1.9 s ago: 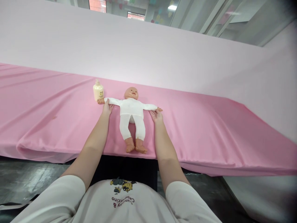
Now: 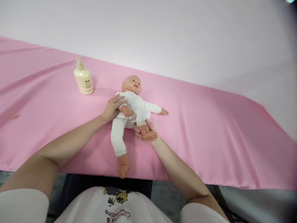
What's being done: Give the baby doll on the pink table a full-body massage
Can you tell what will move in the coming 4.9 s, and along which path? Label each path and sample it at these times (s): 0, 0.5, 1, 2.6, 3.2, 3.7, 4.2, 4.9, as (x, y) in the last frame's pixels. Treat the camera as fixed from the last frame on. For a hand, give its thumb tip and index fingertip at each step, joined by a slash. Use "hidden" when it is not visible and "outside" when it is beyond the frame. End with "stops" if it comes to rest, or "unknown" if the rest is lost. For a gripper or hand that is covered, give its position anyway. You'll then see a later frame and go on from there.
left hand: (122, 108)/(126, 102) (112, 96)/(108, 92) unknown

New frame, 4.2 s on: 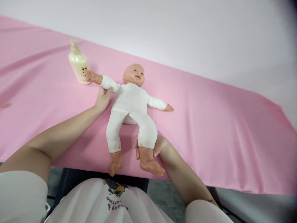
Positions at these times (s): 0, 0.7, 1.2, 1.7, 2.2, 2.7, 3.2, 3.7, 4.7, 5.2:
left hand: (113, 87)/(111, 82) (109, 85)/(108, 82) (120, 97)/(121, 90) (122, 98)/(122, 89) (110, 84)/(108, 84) (112, 87)/(110, 82) (124, 101)/(124, 88) (124, 100)/(124, 88) (115, 90)/(113, 82) (121, 99)/(127, 92)
right hand: (156, 159)/(135, 147) (157, 165)/(136, 156) (150, 125)/(137, 127) (147, 128)/(134, 129) (150, 164)/(130, 156) (155, 151)/(136, 147) (147, 123)/(136, 122) (146, 128)/(134, 127) (157, 156)/(139, 150) (152, 119)/(145, 125)

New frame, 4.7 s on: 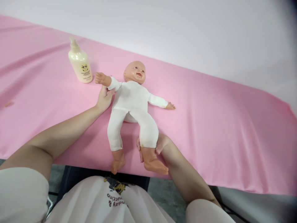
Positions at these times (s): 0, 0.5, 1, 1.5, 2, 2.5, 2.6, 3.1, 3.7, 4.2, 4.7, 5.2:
left hand: (115, 88)/(113, 80) (122, 97)/(127, 90) (120, 94)/(121, 84) (109, 83)/(106, 81) (115, 89)/(114, 78) (121, 97)/(126, 91) (122, 97)/(126, 92) (119, 93)/(120, 83) (107, 84)/(106, 78) (116, 90)/(116, 79) (121, 97)/(127, 92) (117, 90)/(116, 82)
right hand: (158, 155)/(139, 149) (153, 118)/(146, 123) (151, 127)/(137, 126) (144, 152)/(128, 148) (166, 163)/(142, 154) (150, 124)/(141, 124) (147, 122)/(141, 124) (151, 145)/(129, 133) (151, 168)/(127, 152) (159, 145)/(136, 137) (146, 128)/(134, 123) (152, 139)/(132, 132)

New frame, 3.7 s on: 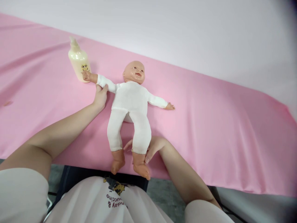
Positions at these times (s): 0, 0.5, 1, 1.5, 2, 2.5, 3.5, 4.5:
left hand: (107, 84)/(106, 78) (116, 90)/(116, 79) (121, 97)/(127, 92) (117, 90)/(117, 82) (106, 81)/(103, 80) (116, 90)/(116, 81) (119, 93)/(120, 84) (116, 89)/(116, 79)
right hand: (151, 169)/(126, 152) (158, 146)/(136, 137) (145, 129)/(133, 123) (152, 140)/(132, 132) (147, 164)/(127, 154) (153, 139)/(133, 133) (148, 142)/(129, 132) (155, 144)/(133, 134)

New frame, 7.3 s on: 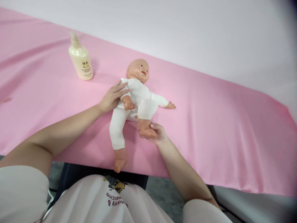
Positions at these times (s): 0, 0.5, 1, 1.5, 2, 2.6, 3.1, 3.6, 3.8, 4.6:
left hand: (124, 96)/(129, 91) (114, 86)/(113, 76) (108, 82)/(108, 74) (120, 92)/(121, 78) (122, 95)/(127, 87) (111, 81)/(108, 79) (109, 81)/(108, 77) (121, 92)/(122, 81) (123, 95)/(127, 88) (109, 80)/(107, 77)
right hand: (148, 126)/(137, 120) (149, 151)/(130, 140) (152, 164)/(129, 151) (159, 134)/(137, 128) (149, 123)/(137, 120) (152, 157)/(129, 145) (156, 161)/(128, 146) (154, 128)/(135, 119) (149, 121)/(143, 120) (148, 145)/(129, 133)

